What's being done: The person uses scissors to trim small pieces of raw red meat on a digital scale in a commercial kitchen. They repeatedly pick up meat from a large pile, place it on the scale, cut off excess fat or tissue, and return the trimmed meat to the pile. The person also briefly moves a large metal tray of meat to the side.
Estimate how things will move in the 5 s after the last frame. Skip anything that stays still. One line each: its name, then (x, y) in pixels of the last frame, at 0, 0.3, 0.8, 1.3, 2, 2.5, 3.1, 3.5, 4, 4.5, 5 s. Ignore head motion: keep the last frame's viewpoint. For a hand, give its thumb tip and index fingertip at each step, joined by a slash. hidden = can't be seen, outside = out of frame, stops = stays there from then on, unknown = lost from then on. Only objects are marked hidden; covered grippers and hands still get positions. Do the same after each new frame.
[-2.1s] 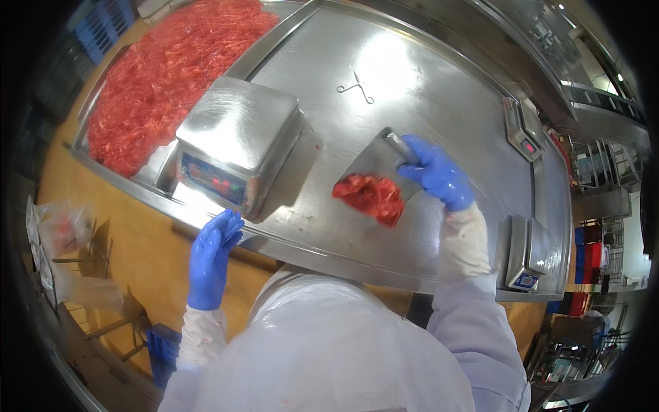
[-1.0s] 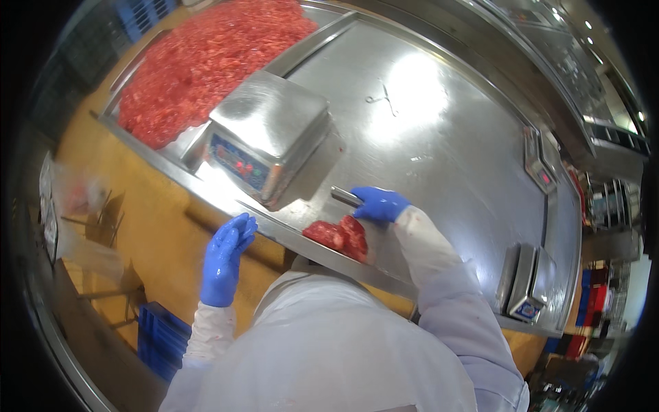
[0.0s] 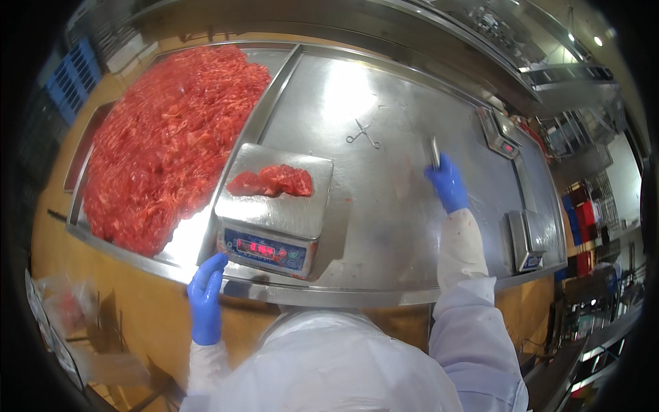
steel dough scraper: (435, 154) (436, 225) (448, 216) stops
steel scissors: (362, 134) (362, 134) (359, 135) (369, 218) (390, 260) (390, 260) (370, 253) (372, 253) (364, 265) (372, 254) (316, 249)
steel scissors: hidden hidden hidden (468, 260) (468, 260) (448, 267) (464, 271) (460, 281) (479, 262) stops
left hand: (218, 274)/(220, 257) (219, 273)/(221, 260) (215, 311)/(212, 299) (223, 272)/(226, 256) (286, 280)/(295, 267) (390, 297)/(394, 283) (380, 277)/(360, 262) (365, 269)/(361, 259) (361, 273)/(361, 267) (378, 259)/(380, 261) (327, 254)/(328, 253)
right hand: (429, 172)/(432, 161) (446, 198)/(451, 190) (350, 149)/(358, 144) (381, 233)/(378, 224) (428, 266)/(428, 255) (451, 270)/(451, 268) (464, 271)/(466, 269) (466, 283)/(460, 278) (447, 262)/(446, 252) (386, 276)/(383, 258) (336, 283)/(336, 264)

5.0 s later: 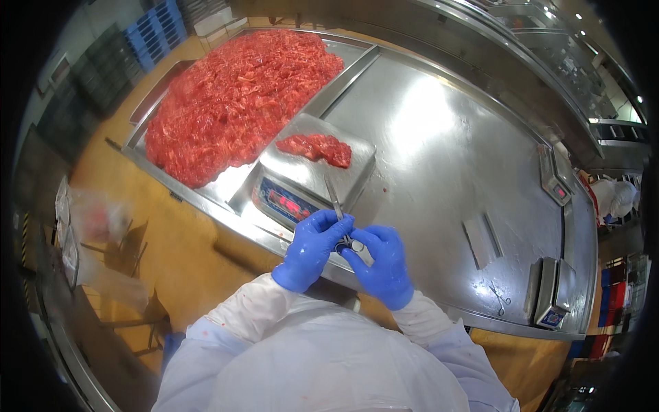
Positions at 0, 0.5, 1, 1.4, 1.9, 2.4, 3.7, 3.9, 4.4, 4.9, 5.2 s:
steel scissors: (339, 213) (276, 172) (283, 180) (304, 196) (308, 190) (312, 185) hidden hidden (388, 349) (408, 389) (434, 399)
yellow plastic crate of utensils: hidden hidden hidden hidden hidden hidden (459, 312) (454, 309) (437, 337) (429, 348) (429, 348)
left hand: (347, 220)/(350, 222) (275, 173)/(284, 178) (255, 177)/(270, 168) (241, 162)/(254, 152) (248, 158)/(261, 149) (253, 150)/(266, 142) (402, 300)/(432, 279) (397, 298)/(429, 278) (400, 301)/(431, 288) (407, 307)/(430, 287) (410, 311)/(435, 291)
right hand: (348, 252)/(352, 230) (278, 204)/(281, 182) (268, 212)/(271, 199) (292, 233)/(286, 220) (301, 199)/(296, 201) (303, 190)/(302, 194) (416, 312)/(423, 303) (411, 311)/(415, 306) (380, 363)/(386, 360) (394, 395)/(400, 398) (416, 405)/(419, 405)

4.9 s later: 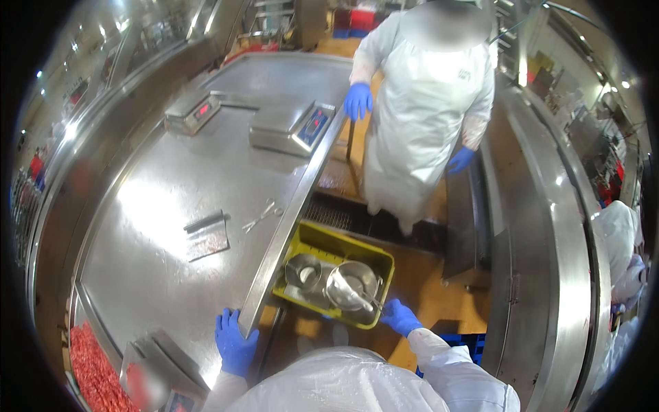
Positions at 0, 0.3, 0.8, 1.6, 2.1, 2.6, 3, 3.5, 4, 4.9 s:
steel scissors: (375, 304) (385, 282) (377, 296) (374, 308) hidden hidden hidden hidden hidden hidden
steel scissors: (264, 215) (264, 215) (264, 215) (264, 215) (264, 215) (264, 215) (258, 223) (256, 240) (230, 270) (184, 405)
left hand: (255, 334)/(235, 312) (259, 332)/(241, 305) (257, 331)/(239, 308) (255, 334)/(238, 308) (256, 334)/(239, 310) (255, 336)/(239, 311) (254, 344)/(237, 318) (252, 350)/(235, 325) (246, 348)/(229, 328) (173, 402)/(174, 397)
right hand: (380, 318)/(388, 307) (390, 302)/(393, 294) (379, 307)/(380, 298) (386, 318)/(388, 315) (372, 286)/(374, 286) (365, 259)/(385, 234) (270, 224)/(259, 210) (260, 234)/(259, 233) (228, 270)/(221, 265) (202, 410)/(188, 404)

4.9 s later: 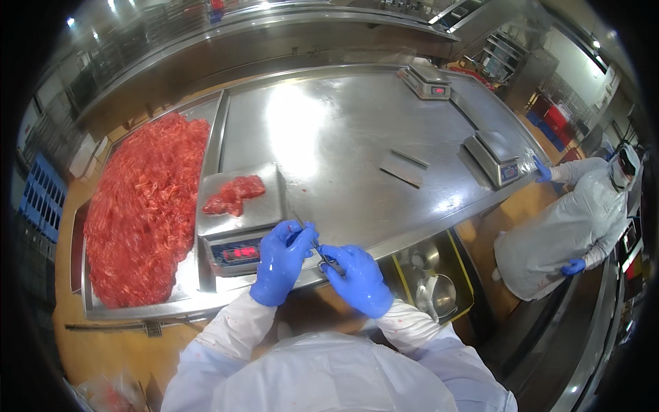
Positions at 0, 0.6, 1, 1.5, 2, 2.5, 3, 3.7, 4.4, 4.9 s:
portion of raw red meat: (234, 195) (234, 195) (234, 195) (258, 187) (256, 189) (255, 188) (250, 186) stops
steel scissors: (314, 245) (309, 241) (295, 249) (262, 226) (249, 223) (252, 217) (244, 217) (330, 211) (464, 227) (461, 189)
left hand: (310, 231)/(311, 230) (215, 231)/(218, 207) (183, 222)/(183, 205) (239, 210)/(239, 201) (239, 217)/(239, 209) (240, 220)/(241, 211) (235, 222)/(235, 212) (196, 233)/(194, 218) (191, 228)/(190, 226) (166, 245)/(162, 237)
right hand: (327, 267)/(324, 247) (300, 259)/(302, 245) (294, 276)/(290, 269) (258, 234)/(258, 242) (249, 234)/(247, 242) (249, 225)/(250, 231) (241, 221)/(242, 237) (330, 234)/(327, 227) (458, 234)/(459, 235) (459, 202)/(463, 197)

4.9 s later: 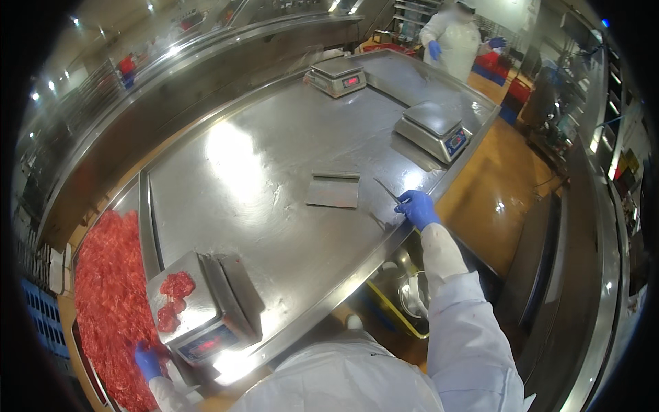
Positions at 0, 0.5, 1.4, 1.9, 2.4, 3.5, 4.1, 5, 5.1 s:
steel scissors: (392, 196) (408, 169) (409, 167) (409, 167) (409, 167) hidden hidden hidden hidden
steel scissors: hidden hidden hidden hidden hidden (342, 135) (366, 163) (363, 205) (346, 219)
left hand: (149, 347)/(143, 341) (133, 363)/(120, 359) (283, 277)/(268, 250) (307, 286)/(273, 252) (307, 286)/(275, 254) (307, 267)/(273, 251) (300, 285)/(280, 271) (219, 377)/(200, 358) (213, 386)/(195, 370)
right hand: (397, 210)/(400, 200) (413, 174)/(413, 174) (391, 113)/(392, 111) (392, 121)/(402, 119) (395, 120)/(404, 114) (345, 149)/(342, 141) (382, 179)/(371, 161) (368, 223)/(371, 217) (350, 237)/(351, 228)

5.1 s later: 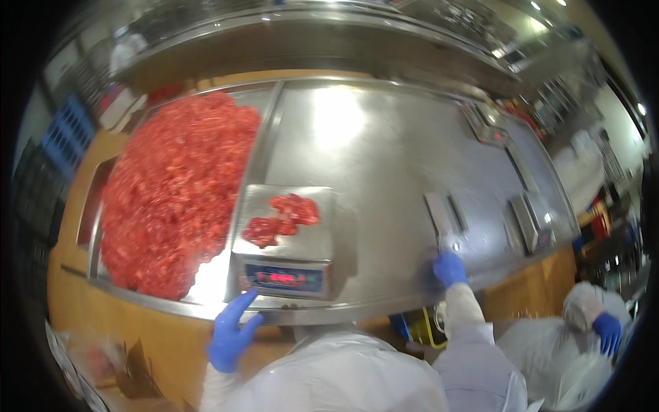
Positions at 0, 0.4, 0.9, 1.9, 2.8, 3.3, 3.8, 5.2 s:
steel scissors: (445, 246) (425, 248) (396, 264) (386, 262) (434, 280) (419, 269) (403, 285) (325, 288)
slice of raw red meat: hidden hidden hidden hidden hidden hidden (219, 236) (274, 237)
left hand: (260, 320)/(252, 295) (221, 331)/(209, 311) (173, 240)/(158, 225) (164, 183)/(163, 182) (195, 194)/(197, 192) (212, 188)/(206, 168) (223, 232)/(220, 228) (243, 230)/(247, 218)
right hand: (439, 262)/(443, 255) (424, 263)/(438, 243) (397, 273)/(400, 269) (389, 275)/(392, 272) (427, 298)/(432, 288) (414, 288)/(417, 277) (397, 305)/(401, 293) (316, 300)/(304, 292)

